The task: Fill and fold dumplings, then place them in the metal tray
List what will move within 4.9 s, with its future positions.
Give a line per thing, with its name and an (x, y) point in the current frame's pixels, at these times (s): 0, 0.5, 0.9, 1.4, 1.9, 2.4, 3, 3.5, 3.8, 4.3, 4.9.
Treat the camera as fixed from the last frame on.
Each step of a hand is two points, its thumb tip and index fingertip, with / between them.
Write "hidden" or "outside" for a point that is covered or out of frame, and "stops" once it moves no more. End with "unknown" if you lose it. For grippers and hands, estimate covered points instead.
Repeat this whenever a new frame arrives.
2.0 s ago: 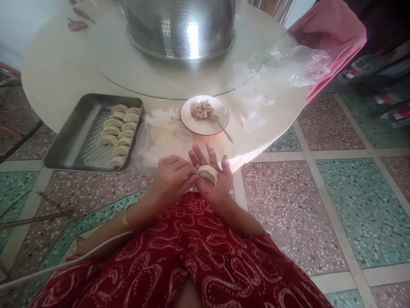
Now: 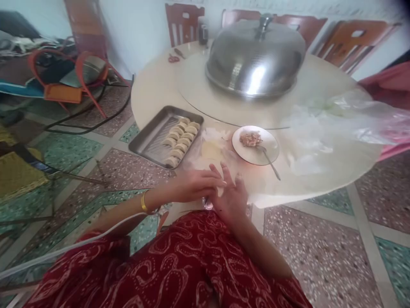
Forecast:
folded dumpling: (220, 189) hidden hidden hidden (163, 147) stops
round dumpling wrapper: (211, 151) (211, 151) (211, 151) (211, 151) hidden hidden hidden (212, 175) (218, 174) (226, 172) (227, 173)
metal spoon: (269, 161) (269, 161) (269, 161) (269, 161) (269, 161) (269, 161) (269, 161) (269, 161) (269, 161) (271, 147) (268, 149)
right hand: (238, 172)/(223, 163) (247, 172)/(233, 162) (247, 173)/(234, 163) (241, 176)/(233, 171) (235, 181)/(230, 178) (222, 174)/(225, 157) (216, 187)/(213, 188) (226, 166)/(225, 164) (287, 176)/(286, 160) (278, 161)/(271, 156) (276, 160)/(270, 158)

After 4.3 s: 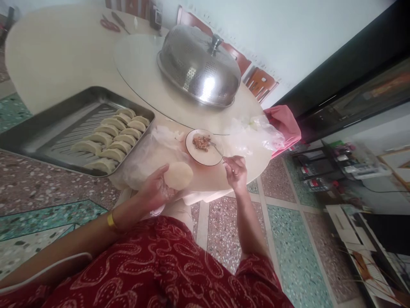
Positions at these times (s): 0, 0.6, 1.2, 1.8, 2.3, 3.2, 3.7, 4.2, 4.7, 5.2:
round dumpling wrapper: (179, 175) (180, 177) (180, 179) (176, 179) (176, 178) (190, 171) (186, 173) (184, 173) stops
metal spoon: (218, 151) (216, 153) (221, 154) (214, 162) (215, 162) (208, 166) (220, 155) (208, 155) (207, 159) (203, 174)
left hand: (170, 167)/(181, 164) (171, 169)/(183, 165) (173, 171)/(183, 168) (169, 170)/(180, 167) (168, 170)/(180, 168) (180, 160)/(196, 161) (177, 163)/(190, 164) (177, 163)/(190, 163) (179, 160)/(192, 161) (174, 159)/(187, 158)
right hand: (223, 163)/(218, 159) (222, 163)/(217, 161) (232, 162)/(226, 159) (223, 166)/(217, 165) (226, 166)/(220, 166) (230, 171)/(224, 173) (234, 164)/(228, 161) (217, 162)/(209, 159) (225, 163)/(218, 164) (221, 186)/(214, 183)

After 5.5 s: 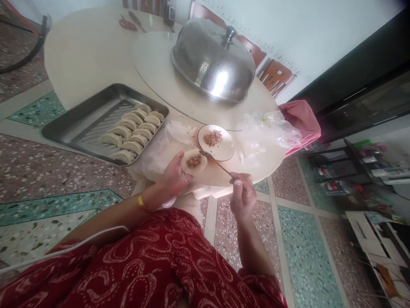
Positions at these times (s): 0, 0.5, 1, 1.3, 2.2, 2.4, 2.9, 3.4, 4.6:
metal spoon: (218, 164) (204, 171) (206, 178) (205, 176) (224, 150) (221, 150) (222, 155) (223, 146) (217, 169)
right hand: (237, 181)/(229, 177) (222, 184)/(213, 179) (229, 195)/(219, 195) (225, 194)/(216, 193) (232, 160)/(227, 155) (228, 160)/(223, 156) (235, 164)/(229, 163) (232, 153)/(226, 151) (236, 179)/(230, 178)

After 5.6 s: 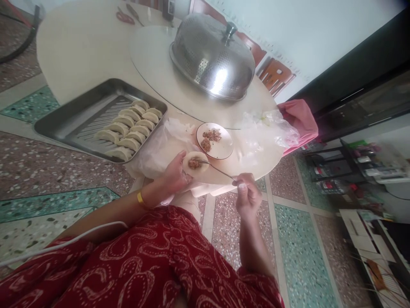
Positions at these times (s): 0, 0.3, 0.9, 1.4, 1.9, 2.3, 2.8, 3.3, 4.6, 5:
round dumpling wrapper: (195, 163) (195, 163) (194, 162) (195, 163) (203, 172) (211, 192) (210, 181) (212, 178) (209, 172) (209, 173)
metal spoon: (217, 169) (215, 172) (217, 170) (217, 168) (226, 159) (229, 158) stops
left hand: (186, 152)/(201, 155) (186, 153)/(198, 154) (185, 152)/(199, 152) (185, 152)/(199, 152) (194, 159)/(208, 162) (208, 176)/(219, 181) (203, 168)/(215, 168) (205, 165)/(216, 166) (197, 157)/(215, 160) (199, 157)/(215, 162)
right hand: (240, 184)/(234, 182) (234, 187)/(227, 185) (231, 186)/(224, 183) (235, 184)/(228, 182) (242, 172)/(242, 165) (220, 183)/(217, 186) (269, 158)/(259, 154) (274, 163)/(263, 152) (248, 178)/(227, 165) (262, 157)/(251, 155)

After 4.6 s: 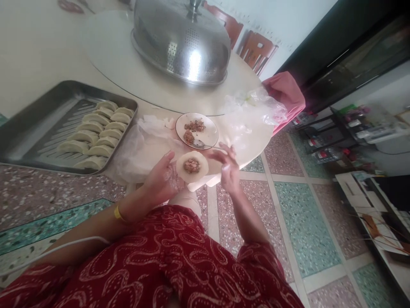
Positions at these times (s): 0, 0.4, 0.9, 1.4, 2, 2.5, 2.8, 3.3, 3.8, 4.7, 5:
round dumpling wrapper: (192, 166) (193, 167) (195, 165) (187, 158) (187, 157) (188, 159) (189, 157) (203, 171) (204, 177) (196, 165) (193, 161)
left hand: (176, 152)/(198, 152) (179, 153)/(198, 154) (181, 151)/(203, 153) (167, 144)/(193, 145) (172, 143)/(196, 141) (174, 149)/(200, 151) (174, 149)/(200, 149) (190, 150)/(213, 158) (192, 155)/(214, 164) unknown
right hand: (231, 165)/(210, 155) (248, 139)/(238, 139) (226, 171)/(208, 158) (220, 180)/(204, 167) (193, 199)/(182, 182) (182, 192)/(173, 169) (179, 187)/(172, 164) (233, 153)/(227, 144) (200, 154)/(191, 149) (186, 195)/(178, 179) (184, 198)/(177, 182)

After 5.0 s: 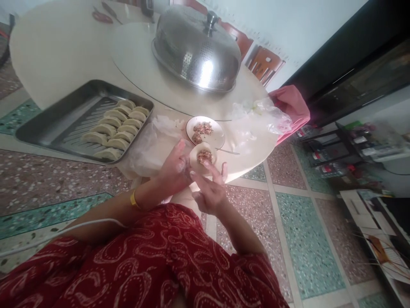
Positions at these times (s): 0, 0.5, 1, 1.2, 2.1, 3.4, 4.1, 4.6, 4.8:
round dumpling wrapper: (203, 158) (226, 161) (223, 165) (219, 165) (207, 181) (209, 175) (194, 171) stops
left hand: (185, 140)/(217, 146) (206, 134)/(240, 151) (210, 138)/(237, 157) (212, 142)/(233, 159) (211, 174)/(215, 179) (209, 174)/(208, 170) (193, 169)/(191, 168) (189, 166)/(185, 172) (190, 166)/(188, 173)
right hand: (192, 192)/(188, 175) (238, 182)/(242, 176) (227, 180)/(228, 175) (216, 177)/(215, 179) (208, 183)/(207, 184) (214, 176)/(208, 172) (198, 170)/(197, 170) (192, 174)/(188, 174) (192, 174)/(190, 172)

